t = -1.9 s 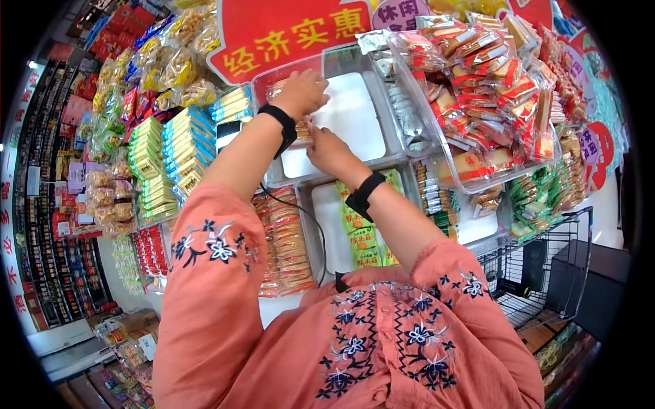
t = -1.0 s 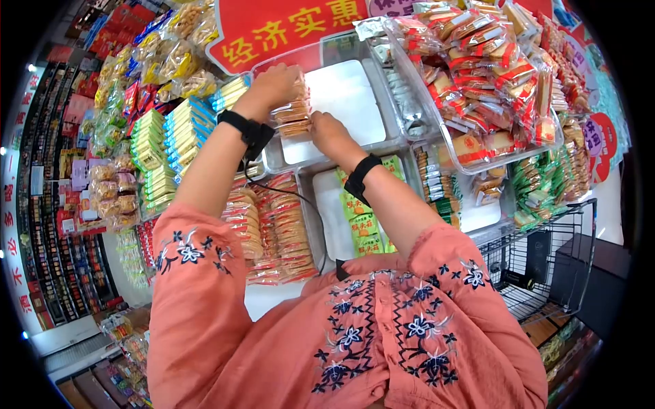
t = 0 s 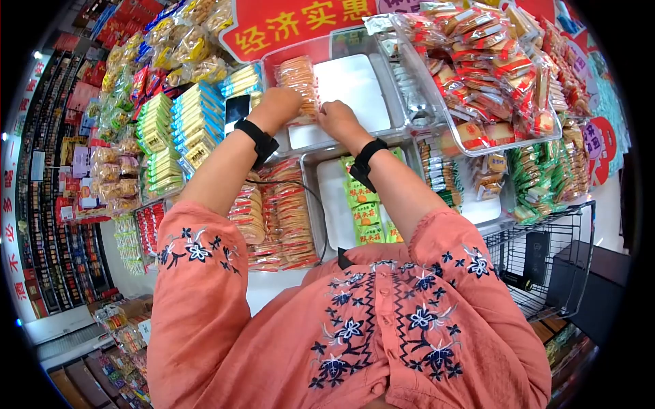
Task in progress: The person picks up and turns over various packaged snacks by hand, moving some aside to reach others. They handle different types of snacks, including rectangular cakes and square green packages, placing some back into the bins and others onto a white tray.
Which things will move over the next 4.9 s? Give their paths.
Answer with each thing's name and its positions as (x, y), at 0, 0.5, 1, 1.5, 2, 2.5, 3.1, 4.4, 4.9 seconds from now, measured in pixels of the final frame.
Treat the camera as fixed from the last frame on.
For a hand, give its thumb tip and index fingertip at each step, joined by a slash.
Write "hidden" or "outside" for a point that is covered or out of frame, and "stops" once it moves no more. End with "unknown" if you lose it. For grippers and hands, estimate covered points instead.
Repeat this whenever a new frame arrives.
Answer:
red and yellow wrapped cake: hidden hidden hidden hidden hidden hidden (558, 98) (363, 164) (358, 171)
left hand: (300, 112)/(292, 106) (299, 111)/(292, 104) (296, 115)/(289, 107) (298, 112)/(289, 109) (299, 101)/(288, 96) (346, 113)/(348, 105) (381, 178)/(384, 174) (358, 173)/(370, 156) (349, 164)/(360, 156)
right hand: (316, 115)/(322, 115) (320, 113)/(323, 115) (319, 114)/(323, 114) (319, 118)/(322, 117) (320, 111)/(324, 112) (330, 156)/(331, 154) (549, 128)/(550, 119) (367, 192)/(379, 153) (374, 162)/(376, 151)

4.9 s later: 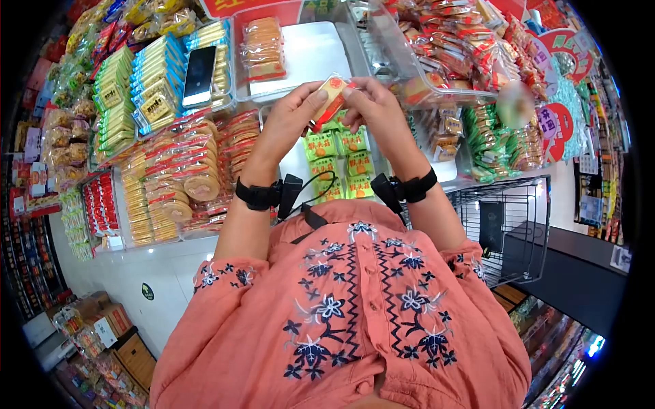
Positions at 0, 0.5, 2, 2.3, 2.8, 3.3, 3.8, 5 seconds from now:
red and yellow wrapped cake: (329, 101) (327, 99) (324, 121) (321, 131) (321, 131) (331, 131) stops
red and yellow wrapped cake: hidden hidden hidden hidden hidden (507, 68) (500, 74) (366, 92)
left hand: (323, 91)/(331, 90) (306, 95)/(312, 97) (307, 117)/(308, 119) (306, 127)/(303, 126) (307, 133)/(301, 125) (319, 106)/(320, 108) (322, 109)/(323, 110) (333, 83)/(341, 82)
right hand: (347, 90)/(345, 88) (352, 95)/(347, 97) (351, 125)/(348, 124) (349, 132)/(345, 132) (356, 127)/(349, 127) (518, 68)/(511, 63) (505, 76)/(511, 78) (400, 88)/(387, 79)

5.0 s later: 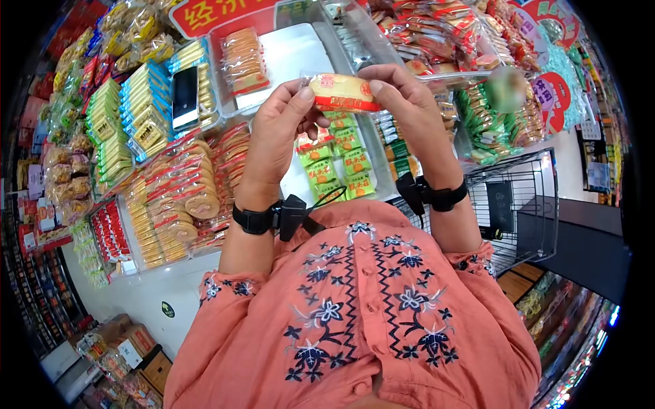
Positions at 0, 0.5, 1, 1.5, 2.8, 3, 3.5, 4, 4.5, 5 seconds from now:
red and yellow wrapped cake: (314, 140) (314, 140) (314, 140) (314, 140) (307, 133) (291, 102) (248, 79) (248, 84) stops
red and yellow wrapped cake: (342, 93) (336, 91) (296, 107) (292, 103) (307, 127) (292, 98) (248, 74) (247, 80) stops
left hand: (306, 90)/(316, 87) (301, 92)/(308, 87) (289, 95)/(312, 95) (289, 100)/(306, 99) (296, 128)/(285, 127) (273, 102)/(266, 93) (238, 87)/(227, 71) (238, 95)/(232, 80) stops
right hand: (376, 84)/(362, 76) (370, 77)/(360, 77) (326, 98)/(306, 86) (318, 96)/(301, 88) (321, 131)/(327, 135) (309, 101)/(314, 98) (264, 79)/(269, 66) (261, 85)/(261, 73) (262, 86)/(262, 71) (263, 84)/(262, 65)

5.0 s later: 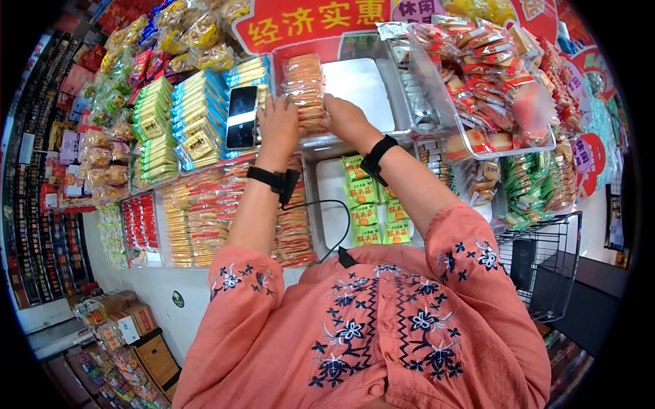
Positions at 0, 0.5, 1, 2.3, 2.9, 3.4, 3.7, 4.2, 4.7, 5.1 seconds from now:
red and yellow wrapped cake: hidden hidden hidden (555, 109) (558, 138) (372, 165) (365, 106) (353, 110) stops
left hand: (301, 129)/(294, 108) (301, 123)/(288, 106) (371, 161)/(373, 158) (370, 177)/(370, 176) (361, 156)/(369, 160) (356, 156)/(358, 146) (355, 110)/(353, 102) (341, 109)/(339, 100) stops
right hand: (323, 120)/(325, 101) (335, 122)/(339, 110) (468, 165)/(468, 159) (563, 122)/(567, 112) (568, 160)/(566, 140) (400, 176)/(391, 155) (410, 163)/(410, 138) (406, 172)/(403, 157) (402, 172)/(399, 160) (403, 174)/(400, 164)

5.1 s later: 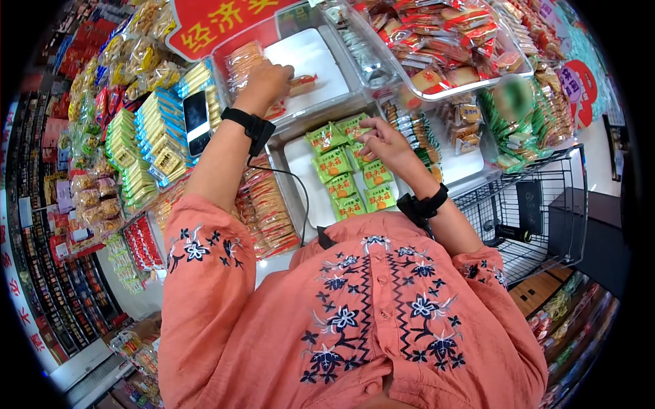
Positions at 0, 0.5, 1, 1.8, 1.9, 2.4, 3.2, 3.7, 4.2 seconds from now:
red and yellow wrapped cake: (301, 85) (312, 75) (325, 78) (289, 75) (279, 80) (259, 109) (260, 107) (252, 112) (265, 108)
left hand: (285, 83)/(286, 78) (297, 78)/(298, 69) (310, 73)/(311, 72) (273, 86)/(272, 78) (265, 92)/(266, 84) (247, 118)/(246, 108) (248, 117)/(247, 114) (231, 111)/(229, 105) (257, 115)/(256, 111)
right hand: (363, 137)/(360, 127) (364, 138)/(362, 128) (373, 140)/(369, 128) (362, 141)/(359, 130) (359, 138)/(355, 128) (335, 146)/(331, 132) (342, 147)/(338, 135) (347, 146)/(342, 135) (352, 148)/(346, 139)

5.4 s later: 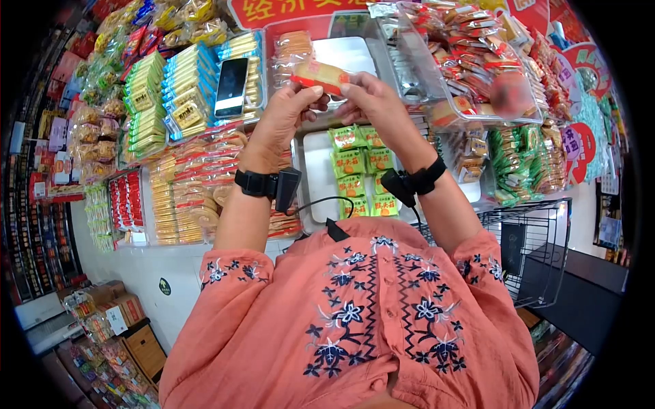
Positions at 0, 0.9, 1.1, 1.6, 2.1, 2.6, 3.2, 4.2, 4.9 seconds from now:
red and yellow wrapped cake: (320, 78) (307, 78) (305, 87) (305, 90) (304, 91) (303, 91) (303, 91) hidden hidden
red and yellow wrapped cake: hidden hidden hidden hidden hidden hidden (538, 103) (515, 149) (346, 107)
left hand: (316, 87)/(323, 84) (302, 76)/(298, 74) (299, 87)/(296, 80) (294, 97)/(294, 92) (337, 82)/(332, 80) (348, 149)/(346, 149) (360, 171)/(358, 168) (476, 187)/(522, 141) (311, 95)/(339, 97)
right hand: (344, 86)/(339, 85) (347, 84)/(342, 86) (352, 89)/(346, 89) (355, 105)/(348, 104) (392, 129)/(383, 123) (518, 136)/(510, 133) (546, 105)/(541, 101) (552, 146)/(514, 126) (383, 115)/(374, 108)

